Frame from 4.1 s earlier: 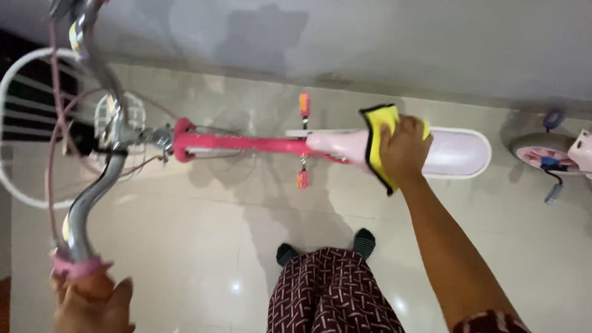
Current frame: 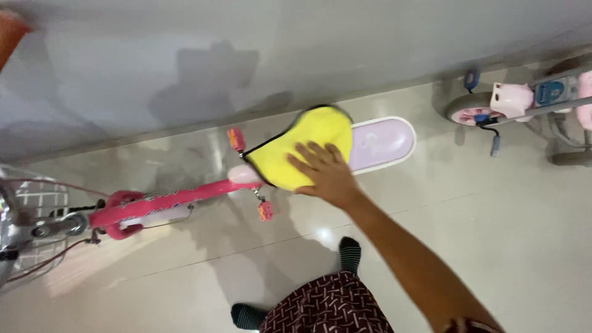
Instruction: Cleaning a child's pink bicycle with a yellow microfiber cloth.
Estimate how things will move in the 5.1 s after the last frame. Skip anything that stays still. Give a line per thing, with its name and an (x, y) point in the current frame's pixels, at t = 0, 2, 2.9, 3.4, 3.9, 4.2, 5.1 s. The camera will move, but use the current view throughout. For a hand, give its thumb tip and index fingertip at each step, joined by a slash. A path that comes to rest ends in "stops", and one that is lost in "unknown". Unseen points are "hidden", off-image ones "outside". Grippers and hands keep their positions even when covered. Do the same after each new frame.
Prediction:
yellow microfiber cloth: (303, 146) (277, 166) (51, 241) outside outside outside outside
child's pink bicycle with white basket: hidden (176, 189) (116, 229) (5, 283) outside outside outside
right hand: (296, 189)/(285, 161) (269, 186)/(269, 150) (50, 214)/(65, 212) outside outside outside outside

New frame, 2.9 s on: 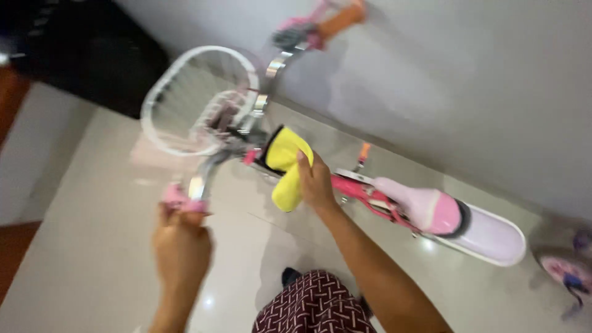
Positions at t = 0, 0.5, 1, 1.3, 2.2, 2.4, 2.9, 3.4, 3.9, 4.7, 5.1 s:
yellow microfiber cloth: (288, 166) (223, 160) (210, 154) (191, 164) (219, 153) (193, 161) (205, 164) (191, 172) (191, 222) (181, 206) (185, 115)
child's pink bicycle with white basket: (338, 183) (275, 179) (263, 180) (263, 184) (243, 160) (224, 153) (221, 156) (225, 207) (209, 165) (232, 192) (262, 188)
left hand: (195, 233)/(203, 208) (212, 234)/(197, 207) (203, 233)/(196, 209) (204, 228)/(194, 202) (186, 218)/(159, 214) (157, 221)/(131, 222) (135, 236)/(126, 234) (106, 256)/(118, 242) (129, 256)/(141, 240) (98, 274)/(129, 238) (208, 217)/(153, 202)
right hand: (303, 152)/(299, 153) (211, 140)/(210, 144) (210, 135)/(212, 148) (191, 166)/(189, 168) (219, 132)/(214, 131) (195, 168)/(191, 172) (199, 166)/(199, 163) (176, 176)/(183, 170) (146, 232)/(173, 214) (201, 233)/(180, 212) (195, 153)/(188, 121)

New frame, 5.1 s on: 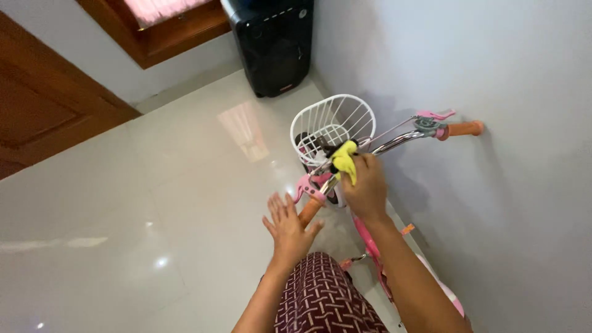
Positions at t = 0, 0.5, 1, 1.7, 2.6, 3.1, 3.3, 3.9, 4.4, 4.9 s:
yellow microfiber cloth: (345, 160) (337, 164) (339, 168) (400, 149) (401, 141) (381, 152) (374, 173) (470, 106) (397, 120) (339, 174)
child's pink bicycle with white basket: (363, 227) (371, 211) (369, 219) (383, 200) (386, 189) (375, 179) (393, 204) (389, 196) (383, 197) (366, 188)
left hand: (321, 223)/(290, 192) (311, 211)/(302, 181) (313, 207)/(302, 178) (319, 217)/(308, 181) (319, 215)/(309, 180) (320, 215)/(308, 181) (312, 219)/(300, 185) (305, 220)/(293, 190) (312, 217)/(303, 183) (314, 208)/(302, 179)
right hand: (336, 183)/(345, 164) (333, 178)/(335, 171) (332, 183)/(342, 172) (398, 155)/(404, 150) (395, 134)/(400, 133) (382, 144)/(381, 142) (379, 179)/(378, 166) (459, 106)/(455, 95) (368, 123)/(384, 130) (335, 175)/(332, 168)

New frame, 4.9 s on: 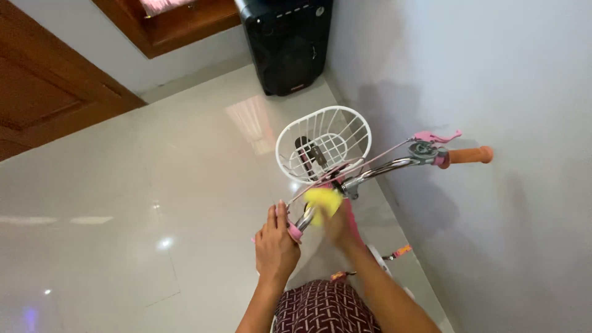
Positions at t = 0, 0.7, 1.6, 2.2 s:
child's pink bicycle with white basket: (352, 220) (345, 229) (343, 243) (348, 251)
left hand: (293, 238)/(282, 206) (292, 242)/(280, 205) (290, 253)/(281, 202) (267, 240)/(271, 227)
right hand: (318, 204)/(317, 194) (309, 210)/(319, 197) (327, 188)/(327, 194) (320, 191)/(322, 188)

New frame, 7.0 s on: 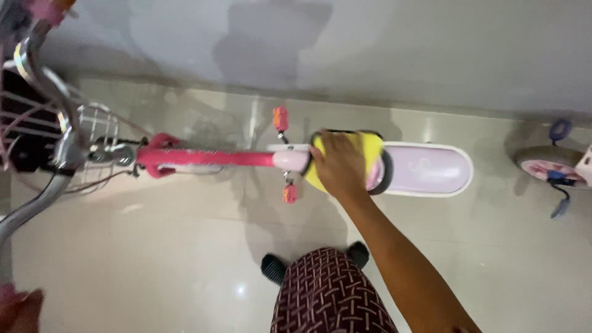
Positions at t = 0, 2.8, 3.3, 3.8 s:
yellow microfiber cloth: (347, 159) (391, 155) (384, 143) (338, 153)
child's pink bicycle with white basket: (236, 159) hidden hidden (212, 148)
right hand: (311, 147)/(323, 135) (367, 181)/(368, 162) (362, 168)/(362, 151) (315, 143)/(316, 130)

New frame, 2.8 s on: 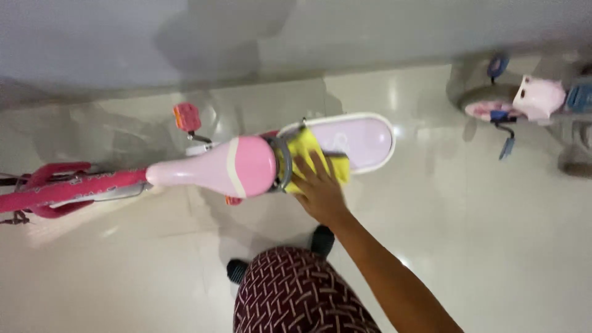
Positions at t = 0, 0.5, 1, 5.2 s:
yellow microfiber cloth: (313, 161) (303, 150) (237, 179) (181, 245)
child's pink bicycle with white basket: hidden hidden (103, 190) (48, 209)
right hand: (293, 193)/(287, 174) (285, 180)/(280, 162) (207, 173)/(207, 156) (206, 263)/(169, 241)

